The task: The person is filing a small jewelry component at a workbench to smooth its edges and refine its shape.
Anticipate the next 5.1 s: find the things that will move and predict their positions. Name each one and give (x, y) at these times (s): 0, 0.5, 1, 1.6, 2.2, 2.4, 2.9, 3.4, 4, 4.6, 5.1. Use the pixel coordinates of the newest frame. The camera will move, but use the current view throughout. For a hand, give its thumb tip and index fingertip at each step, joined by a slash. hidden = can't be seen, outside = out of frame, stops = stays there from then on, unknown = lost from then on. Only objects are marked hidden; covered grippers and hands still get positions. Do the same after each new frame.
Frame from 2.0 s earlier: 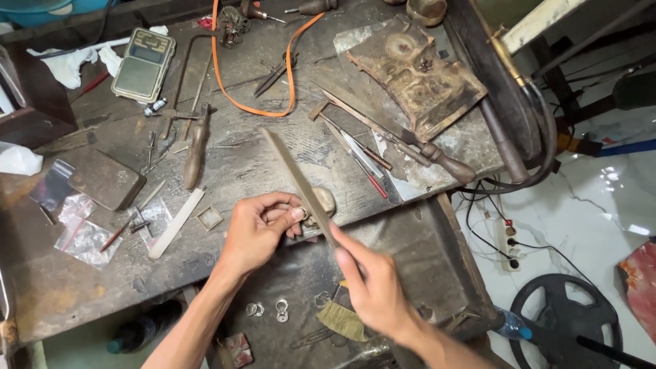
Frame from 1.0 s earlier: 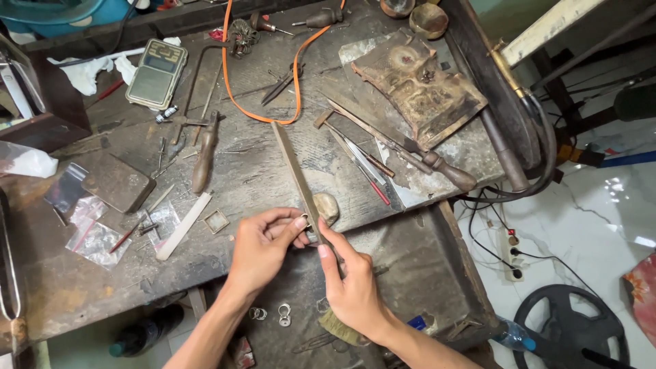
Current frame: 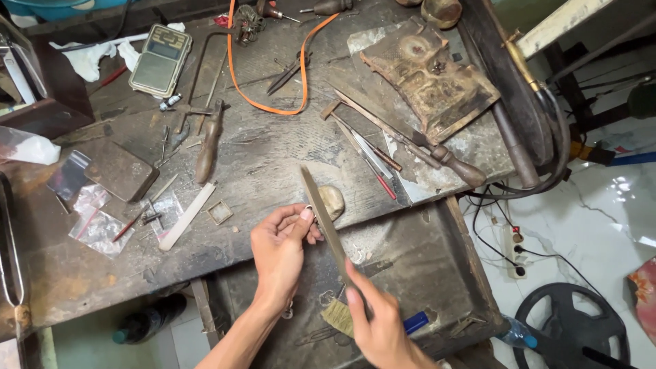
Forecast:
long flat metal file: (331, 234) (341, 211) (313, 199) (345, 270) (328, 207) (346, 270) (301, 181) (309, 189) (318, 208) (345, 271) (312, 192)
right hand: (350, 294)/(348, 262) (360, 283)/(359, 249) (338, 256)/(333, 222) (365, 327)/(362, 300) (355, 274)/(350, 242) (373, 330)/(366, 304) (326, 239)/(320, 207) (336, 252)/(330, 221) (338, 269)/(336, 236) (369, 331)/(361, 308) (340, 249)/(333, 216)

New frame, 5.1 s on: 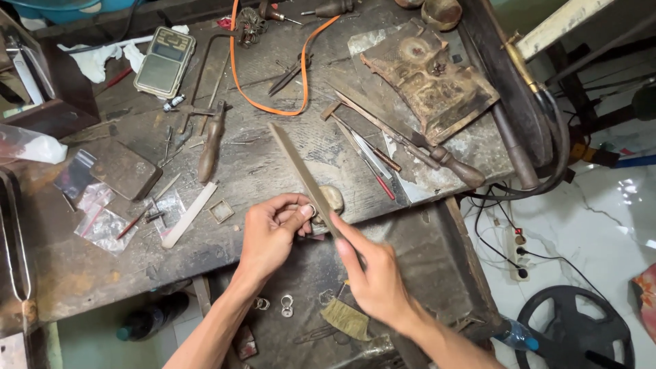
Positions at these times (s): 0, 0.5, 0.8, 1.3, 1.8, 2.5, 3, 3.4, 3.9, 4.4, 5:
long flat metal file: (312, 190) (327, 220) (304, 181) (313, 189) (334, 241) (345, 268) (305, 186) (342, 265) (302, 175) (307, 184) (331, 234)
right hand: (339, 246)/(333, 213) (347, 276)/(344, 244) (328, 235)/(322, 203) (338, 250)/(331, 220) (352, 300)/(350, 269) (367, 324)/(361, 301) (332, 236)/(325, 206) (362, 319)/(358, 296) (324, 235)/(319, 204) (330, 241)/(323, 211) (349, 294)/(348, 265)

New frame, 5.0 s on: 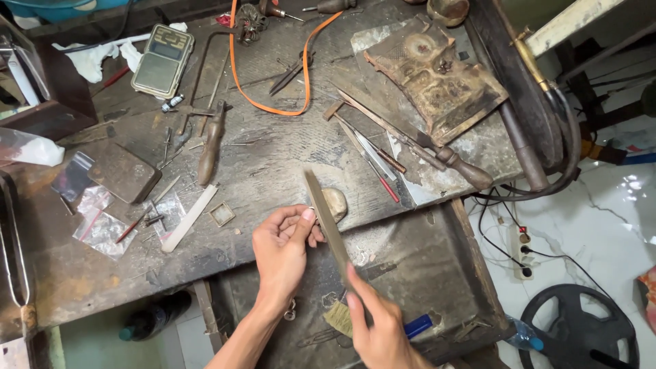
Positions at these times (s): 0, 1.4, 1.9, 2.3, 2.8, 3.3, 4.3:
long flat metal file: (334, 238) (344, 257) (306, 192) (355, 268) (304, 190) (310, 193) (326, 204)
right hand: (352, 299)/(351, 270) (368, 316)/(362, 286) (337, 244)/(325, 212) (379, 329)/(374, 303) (332, 244)/(324, 211) (332, 252)/(325, 219) (350, 268)/(346, 232)

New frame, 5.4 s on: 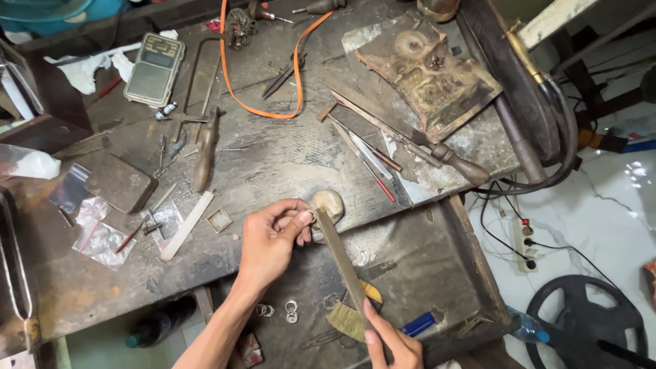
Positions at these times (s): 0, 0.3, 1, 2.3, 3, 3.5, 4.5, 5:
small silver ring: (310, 216) (308, 217) (309, 216) (309, 216) (307, 223) (312, 228) (308, 230) (304, 230)
long flat metal file: (350, 275) (305, 196) (325, 223) (344, 250) (365, 210) (399, 255) (428, 257) (430, 251)
left hand: (309, 214)/(312, 215) (309, 214)/(313, 217) (309, 214)/(317, 208) (308, 216)/(312, 209) (306, 226)/(307, 210) (303, 229)/(312, 218) (300, 237)/(303, 223) (299, 235)/(299, 224)
right hand: (373, 328)/(365, 305) (333, 253)/(328, 219) (348, 283)/(348, 249) (371, 312)/(367, 282) (383, 271)/(390, 241) (415, 299)/(431, 273) (447, 291)/(455, 273) (442, 279)/(452, 263)

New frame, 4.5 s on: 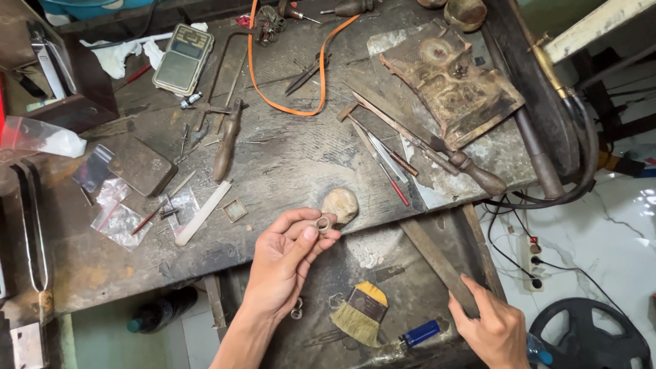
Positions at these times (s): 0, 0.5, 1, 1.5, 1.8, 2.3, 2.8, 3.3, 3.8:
small silver ring: (323, 223) (320, 223) (321, 223) (299, 223) (299, 223) (299, 223) (299, 223) (303, 222) (318, 212)
left hand: (315, 230)/(318, 217) (314, 227)/(315, 217) (322, 237)/(309, 214) (303, 231)/(288, 207) (330, 264)/(311, 247) (382, 327)/(387, 292) (359, 321)/(353, 269) (305, 230)/(299, 220) (319, 222)/(316, 207)
right hand: (454, 298)/(464, 280) (449, 285)/(461, 270) (447, 284)/(459, 268) (442, 283)/(459, 266) (438, 286)/(443, 281) (430, 281)/(355, 265) (375, 294)/(367, 271) (426, 289)/(444, 272) (441, 293)/(450, 266)

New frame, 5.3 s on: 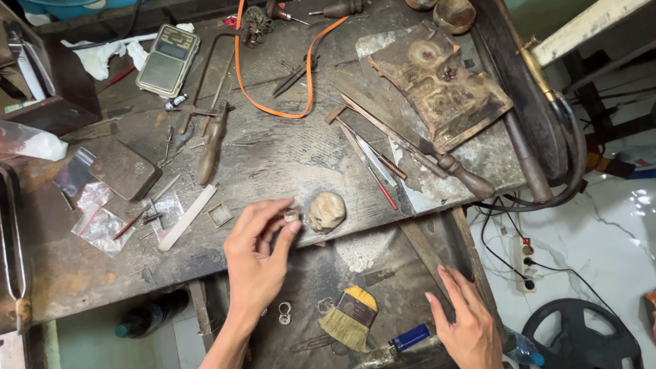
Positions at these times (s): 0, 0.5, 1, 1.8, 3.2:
small silver ring: (291, 216) (294, 213) (303, 189) (305, 200) (311, 204)
jeweler's saw with wooden handle: (211, 113) (211, 113) (211, 113) (211, 113) (261, 134)
left hand: (296, 223)/(293, 203) (291, 222)/(288, 199) (309, 201)/(300, 185) (308, 209)/(305, 190) (311, 212)/(313, 199)
right hand: (429, 298)/(438, 266) (430, 296)/(439, 268) (432, 242)/(435, 224) (345, 238)/(342, 213) (284, 145)/(275, 134)

